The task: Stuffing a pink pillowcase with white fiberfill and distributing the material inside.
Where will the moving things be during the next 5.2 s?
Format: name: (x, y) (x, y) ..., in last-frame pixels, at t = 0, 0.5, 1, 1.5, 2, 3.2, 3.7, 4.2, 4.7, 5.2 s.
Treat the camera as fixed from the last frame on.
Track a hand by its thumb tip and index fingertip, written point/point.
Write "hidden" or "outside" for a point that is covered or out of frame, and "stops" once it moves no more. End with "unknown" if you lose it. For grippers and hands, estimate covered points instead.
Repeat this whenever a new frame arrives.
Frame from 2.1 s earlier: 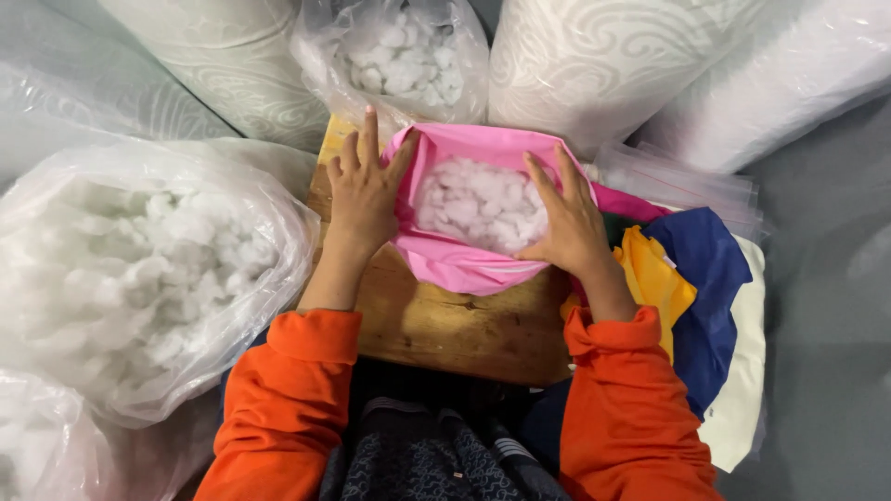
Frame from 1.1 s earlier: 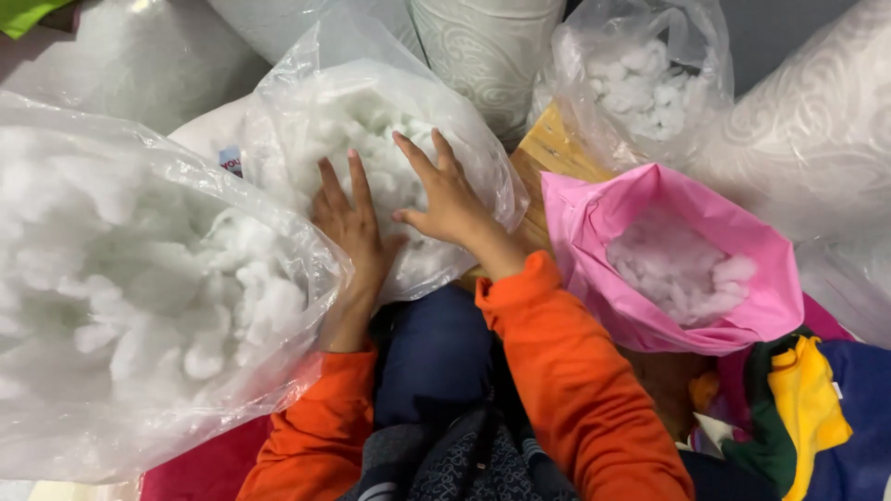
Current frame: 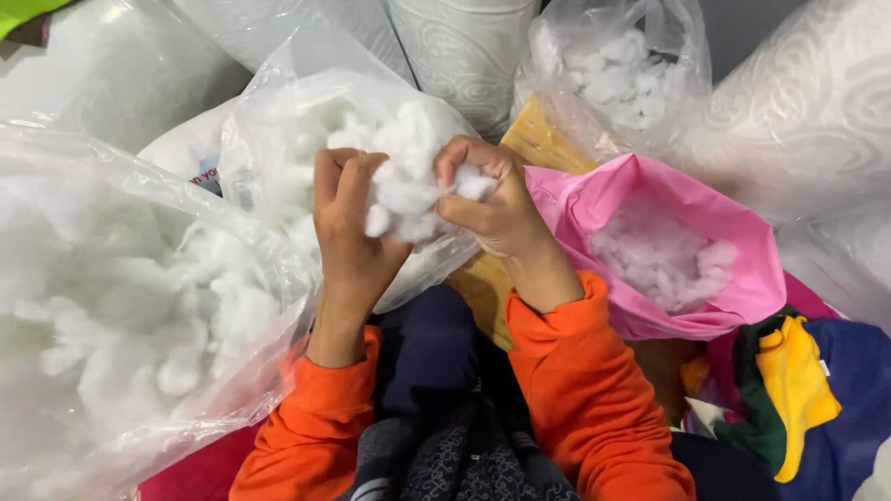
handful of white fiberfill: (414, 181) (763, 269) (723, 269) (640, 226) (644, 217) (678, 281) (649, 252) (647, 233) (719, 302) (655, 238)
left hand: (405, 194)/(390, 167) (737, 313)/(846, 187) (732, 276)/(731, 251) (667, 238)/(656, 220) (678, 226)/(666, 209) (687, 272)/(691, 256) (624, 254)/(650, 233) (649, 233)/(675, 200) (757, 315)/(742, 306) (680, 215)/(680, 197)
right hand: (431, 206)/(444, 187) (790, 291)/(805, 269) (731, 290)/(761, 271) (684, 301)/(721, 250) (536, 275)/(523, 256) (682, 301)/(713, 264) (737, 268)/(748, 263) (712, 261)/(711, 240) (783, 274)/(764, 230) (751, 266)/(742, 259)

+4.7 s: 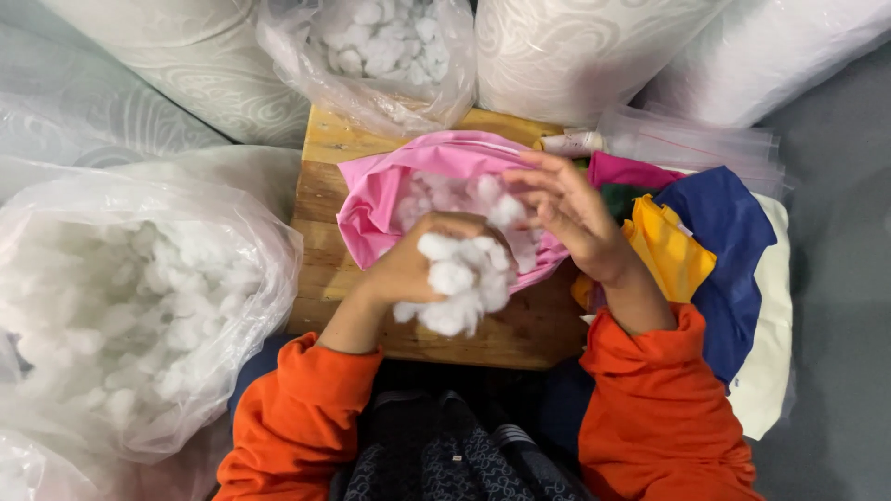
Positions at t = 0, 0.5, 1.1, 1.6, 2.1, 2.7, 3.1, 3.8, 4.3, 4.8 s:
pink pillowcase: (457, 206) (457, 206) (457, 206) (460, 211) (476, 214) (458, 227) (477, 235) (475, 249) stops
handful of white fiberfill: (459, 278) (420, 220) (383, 195) (456, 253) (480, 233) (432, 240) (449, 236) (450, 239) (448, 219) (436, 204)
left hand: (483, 282)/(495, 264) (425, 188)/(426, 167) (374, 185)/(351, 179) (438, 249)/(452, 208) (440, 231)/(439, 224) (408, 238)/(402, 199) (434, 249)/(448, 205) (476, 232)/(480, 191) (442, 213)/(443, 169) (439, 212)/(432, 184)
right hand: (535, 205)/(517, 163) (529, 199)/(518, 197) (486, 224)/(488, 223) (478, 253)/(474, 226) (517, 189)/(536, 178) (496, 261)/(483, 253) (512, 228)/(509, 198) (522, 243)/(516, 199) (528, 225)/(519, 229) (509, 254)/(517, 198)

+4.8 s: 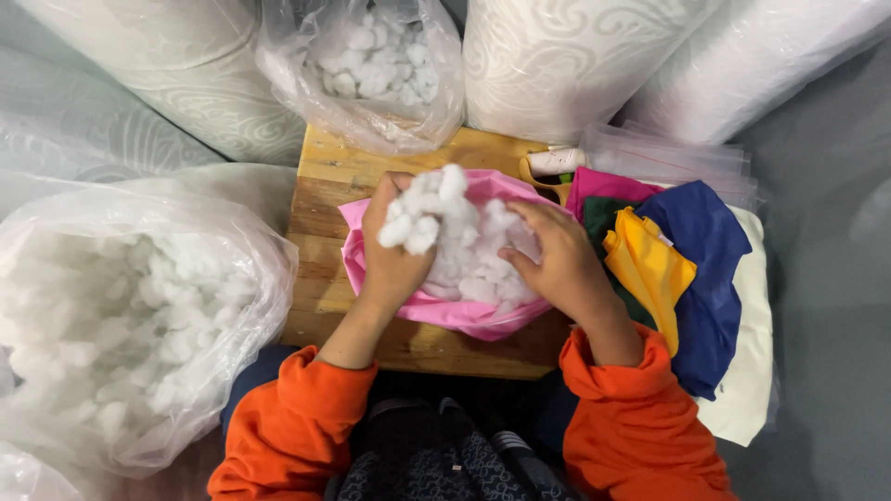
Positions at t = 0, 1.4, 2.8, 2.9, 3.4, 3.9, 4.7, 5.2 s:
pink pillowcase: (464, 255) (463, 251) (480, 239) (476, 245) (481, 215) (473, 221) (443, 267) (460, 190)
left hand: (431, 218)/(426, 192) (447, 224)/(457, 212) (409, 195)/(384, 160) (396, 229)/(357, 176) (342, 157)/(369, 150) (364, 187)/(358, 155) (444, 294)/(455, 236) (475, 247)/(470, 229)
right hand: (499, 260)/(506, 207) (551, 223)/(545, 226) (551, 223)/(567, 179) (565, 231)/(581, 190) (597, 184)/(584, 179) (609, 208)/(583, 186) (488, 372)/(469, 312) (560, 204)/(533, 195)

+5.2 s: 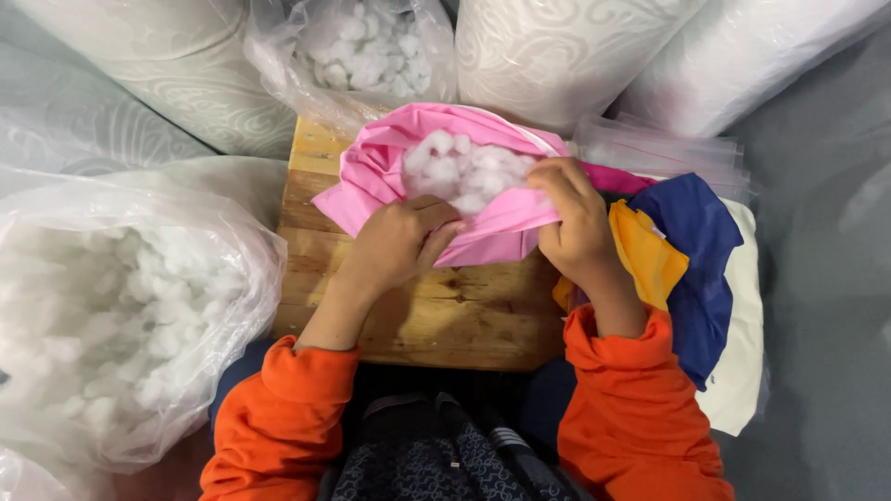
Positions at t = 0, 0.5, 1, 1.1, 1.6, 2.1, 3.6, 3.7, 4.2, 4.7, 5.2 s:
pink pillowcase: (448, 184) (461, 198) (477, 214) (479, 222) (473, 231) (473, 245) (459, 252) (456, 253) (466, 228) (459, 225) (457, 235)
left hand: (465, 241)/(461, 223) (426, 186)/(424, 200) (410, 206)/(414, 192) (452, 259)/(449, 224) (454, 321)/(460, 294) (429, 210)/(432, 200) (427, 237)/(447, 215) (435, 240)/(454, 216) (420, 243)/(420, 203) (458, 229)/(472, 198) (415, 226)/(412, 215)
right hand: (550, 197)/(523, 188) (536, 234)/(530, 199) (523, 267)/(548, 207) (524, 269)/(539, 199) (506, 224)/(505, 209) (480, 280)/(451, 237) (489, 236)/(481, 204) (468, 246)/(454, 217) (507, 232)/(501, 182) (521, 209)/(518, 184) (506, 270)/(524, 249)

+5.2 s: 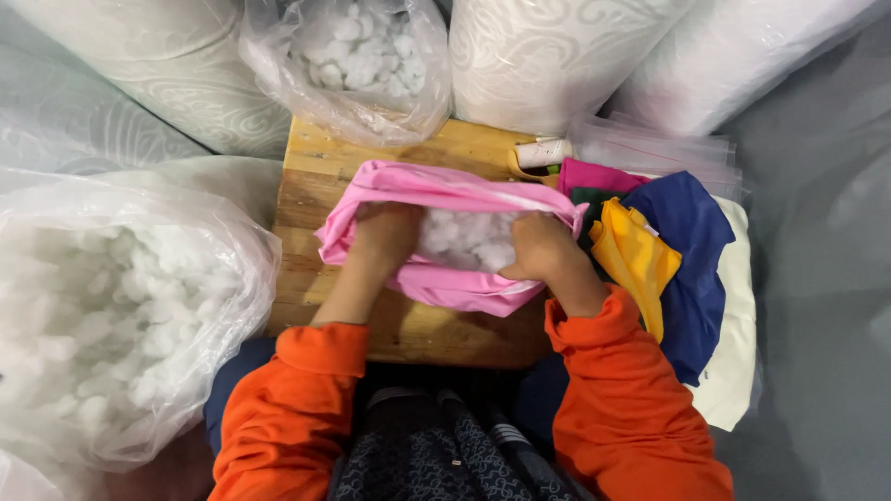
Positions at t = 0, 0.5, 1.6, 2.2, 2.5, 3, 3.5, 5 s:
handful of white fiberfill: hidden hidden hidden hidden hidden (188, 307) (121, 317) (417, 211)
left hand: (410, 228)/(407, 217) (430, 244)/(435, 199) (445, 230)/(445, 200) (157, 286)/(110, 267) (200, 363)/(132, 298) (204, 339)/(139, 276) (149, 317)/(76, 273) (447, 231)/(426, 192)
right hand: (501, 271)/(518, 250) (461, 245)/(451, 212) (466, 247)/(461, 223) (233, 355)/(208, 346) (205, 336)/(115, 287) (217, 302)/(186, 301) (103, 336)/(104, 314) (476, 241)/(485, 188)

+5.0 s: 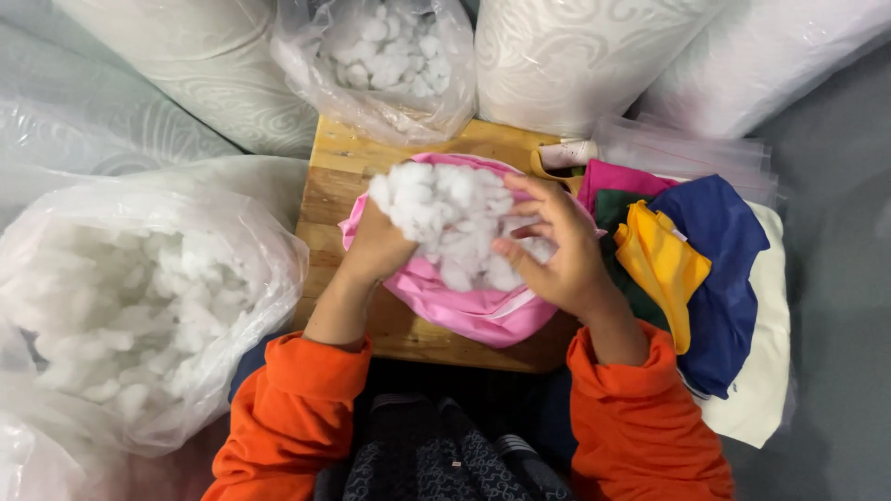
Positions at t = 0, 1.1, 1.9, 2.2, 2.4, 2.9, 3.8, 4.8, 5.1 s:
handful of white fiberfill: (439, 209) (442, 217) (450, 214) (435, 202) (434, 194) (453, 216) (451, 207) (423, 188) (467, 243)
left hand: (469, 229)/(448, 190) (468, 245)/(451, 177) (440, 224)/(435, 175) (439, 210)/(419, 152) (448, 208)/(423, 149) (477, 222)/(439, 166) (469, 229)/(441, 162) (424, 202)/(410, 175) (490, 243)/(481, 197)
right hand: (498, 240)/(508, 186) (503, 229)/(491, 223) (482, 237)/(477, 228) (512, 226)/(492, 204) (481, 250)/(475, 243) (464, 246)/(479, 228) (496, 230)/(507, 199) (466, 230)/(461, 212) (452, 260)/(464, 212)

